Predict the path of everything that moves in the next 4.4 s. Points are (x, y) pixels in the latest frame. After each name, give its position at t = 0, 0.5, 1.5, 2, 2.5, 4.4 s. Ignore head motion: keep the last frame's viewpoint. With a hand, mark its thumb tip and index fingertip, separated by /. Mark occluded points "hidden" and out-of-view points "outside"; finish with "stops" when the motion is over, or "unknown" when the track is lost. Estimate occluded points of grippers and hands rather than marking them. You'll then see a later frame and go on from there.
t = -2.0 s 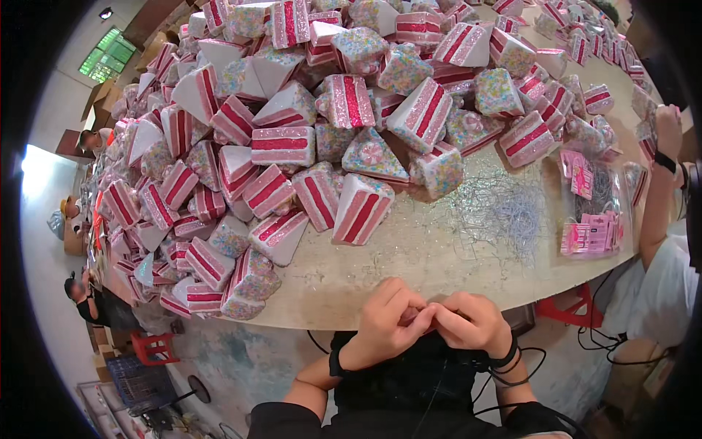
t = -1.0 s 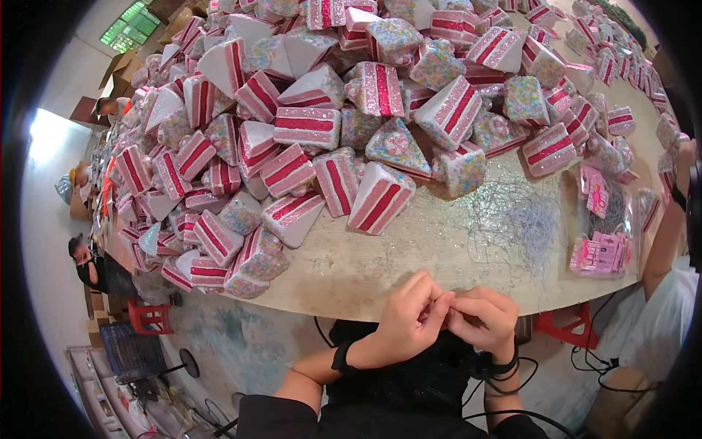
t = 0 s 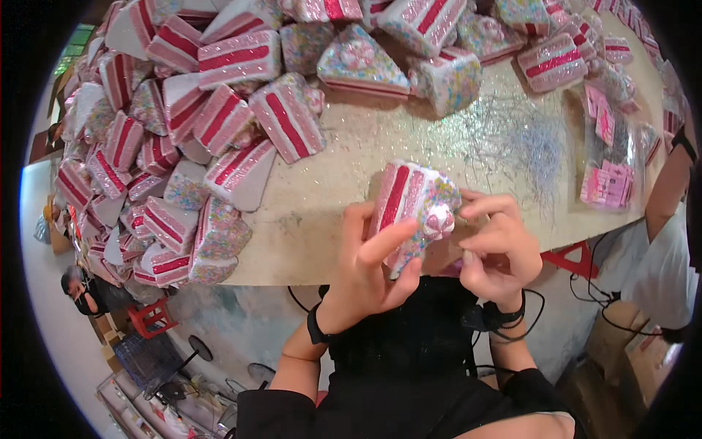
pink cake slice ornament with sprinkles: (414, 214) (408, 228) (403, 221) (400, 222) (402, 218) (549, 67)
left hand: (416, 258)/(418, 223) (431, 272)/(397, 224) (430, 260)/(387, 232) (427, 260)/(382, 229) (418, 252)/(357, 235) (408, 254)/(398, 241)
right hand: (462, 245)/(464, 243) (460, 236)/(465, 233) (448, 225)/(457, 218) (459, 223)/(454, 219) (435, 260)/(446, 240) (585, 98)/(594, 66)

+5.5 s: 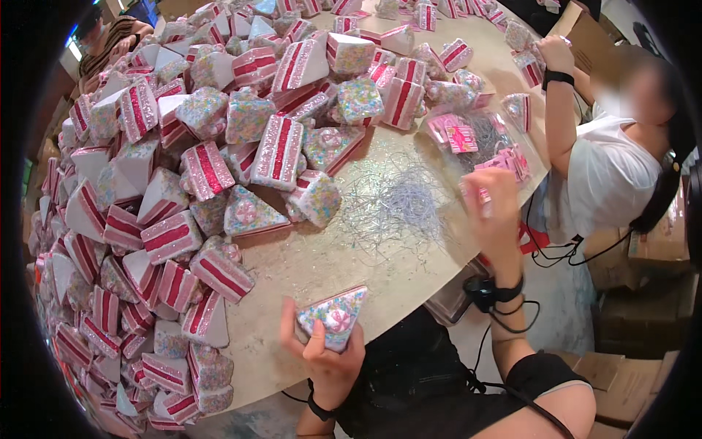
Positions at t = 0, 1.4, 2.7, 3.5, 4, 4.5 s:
pink cake slice ornament with sprinkles: (332, 316) (330, 304) (340, 295) stops
left hand: (349, 322)/(317, 318) (339, 324)/(308, 304) (343, 320)/(316, 295) stops
right hand: (472, 191)/(472, 185) (441, 292)/(426, 285) (471, 115)/(473, 112) (472, 116)/(478, 114) (471, 106)/(472, 107) (470, 121)/(473, 117)

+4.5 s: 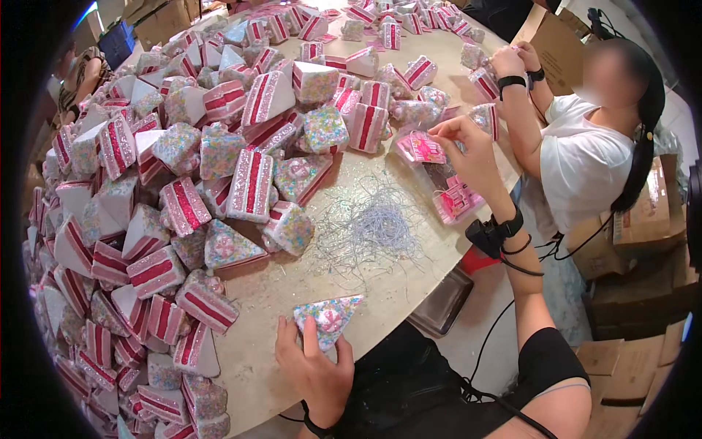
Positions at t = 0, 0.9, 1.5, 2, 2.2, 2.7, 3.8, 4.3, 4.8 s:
pink cake slice ornament with sprinkles: (328, 318) (330, 316) (330, 316) (331, 316) (331, 316) (325, 319) (313, 315) stops
pink hang tag with string: hidden (425, 147) (429, 148) (432, 147) (436, 149) (434, 225) hidden hidden (386, 337)
left hand: (332, 340)/(305, 319) (332, 339)/(306, 316) (332, 338)/(306, 316) (333, 338)/(308, 316) (333, 338)/(306, 316) (332, 339)/(304, 318) (333, 353)/(294, 347) (351, 352)/(342, 357) (343, 351)/(336, 353)
right hand: (437, 137)/(440, 133) (424, 138)/(427, 132) (430, 133)/(438, 133) (438, 133)/(447, 134) (447, 127)/(456, 129) (453, 195)/(477, 200) (368, 349)/(357, 338) (361, 354)/(353, 344) (361, 350)/(354, 343)

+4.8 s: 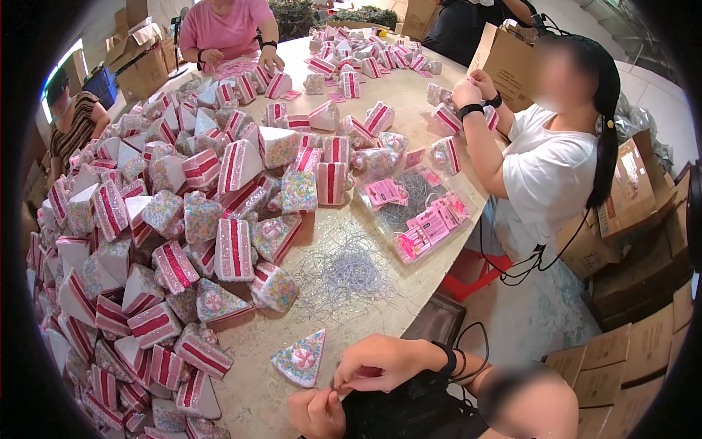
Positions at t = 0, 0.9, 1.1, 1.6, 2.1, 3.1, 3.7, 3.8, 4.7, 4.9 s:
pink hang tag with string: (371, 372) (393, 391) (400, 380) (401, 382) (400, 380) (395, 385) (389, 388) (389, 388) (383, 390) (368, 392)
left hand: (334, 388)/(327, 391) (343, 391)/(327, 390) (351, 392)/(328, 382) (353, 389)/(347, 376) (351, 385)/(343, 370) (339, 398)/(335, 397) (334, 400)/(331, 398) (334, 400)/(331, 398) (337, 392)/(330, 391) (328, 396)/(300, 396)
right hand: (349, 386)/(342, 380) (350, 390)/(346, 386) (358, 380)/(356, 375) (360, 384)/(357, 378) (360, 381)/(356, 375) (360, 392)/(357, 385) (353, 391)/(345, 390) (352, 392)/(345, 390) (348, 388)/(347, 382) (341, 386)/(337, 376)

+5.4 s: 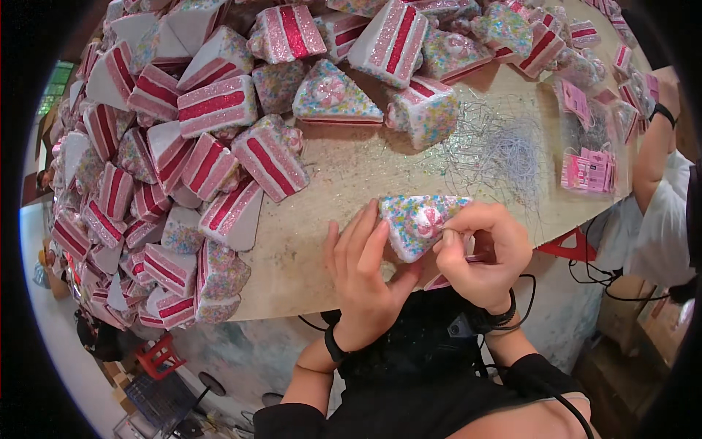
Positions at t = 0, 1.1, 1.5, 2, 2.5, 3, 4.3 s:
pink hang tag with string: (441, 281) (463, 282) (477, 308) (451, 327) (461, 286) (471, 236) (451, 237)
left hand: (416, 261)/(383, 222) (418, 256)/(407, 207) (431, 268)/(414, 242) (429, 287)/(419, 287) (422, 296)/(410, 294) (428, 258)/(438, 227) (421, 257)/(440, 227)
right hand: (441, 234)/(450, 226) (447, 227)/(453, 222) (458, 258)/(464, 254) (439, 296)/(439, 285) (431, 307)/(423, 294) (479, 221)/(488, 223) (465, 240)/(461, 222)

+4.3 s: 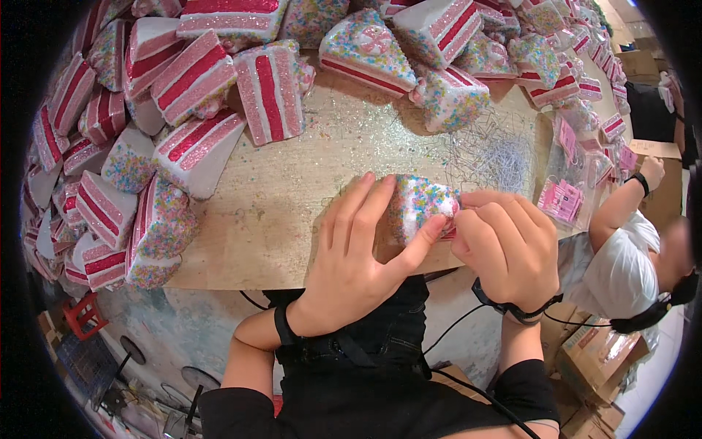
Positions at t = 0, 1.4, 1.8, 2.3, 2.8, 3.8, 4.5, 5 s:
pink hang tag with string: (450, 228) (457, 270) (428, 283) (417, 296) (416, 295) (436, 295) hidden hidden
left hand: (397, 245)/(437, 216) (423, 258)/(436, 231) (416, 221)/(437, 205) (414, 221)/(432, 200) (409, 217)/(424, 201) (400, 287)/(428, 285) (401, 277)/(398, 282) (399, 301)/(391, 300)
right hand: (461, 234)/(467, 215) (492, 241)/(492, 243) (433, 249)/(436, 247) (421, 280)/(419, 269) (421, 276)/(417, 272) (428, 276)/(429, 274) (417, 285)/(419, 274) (416, 300)/(414, 290)

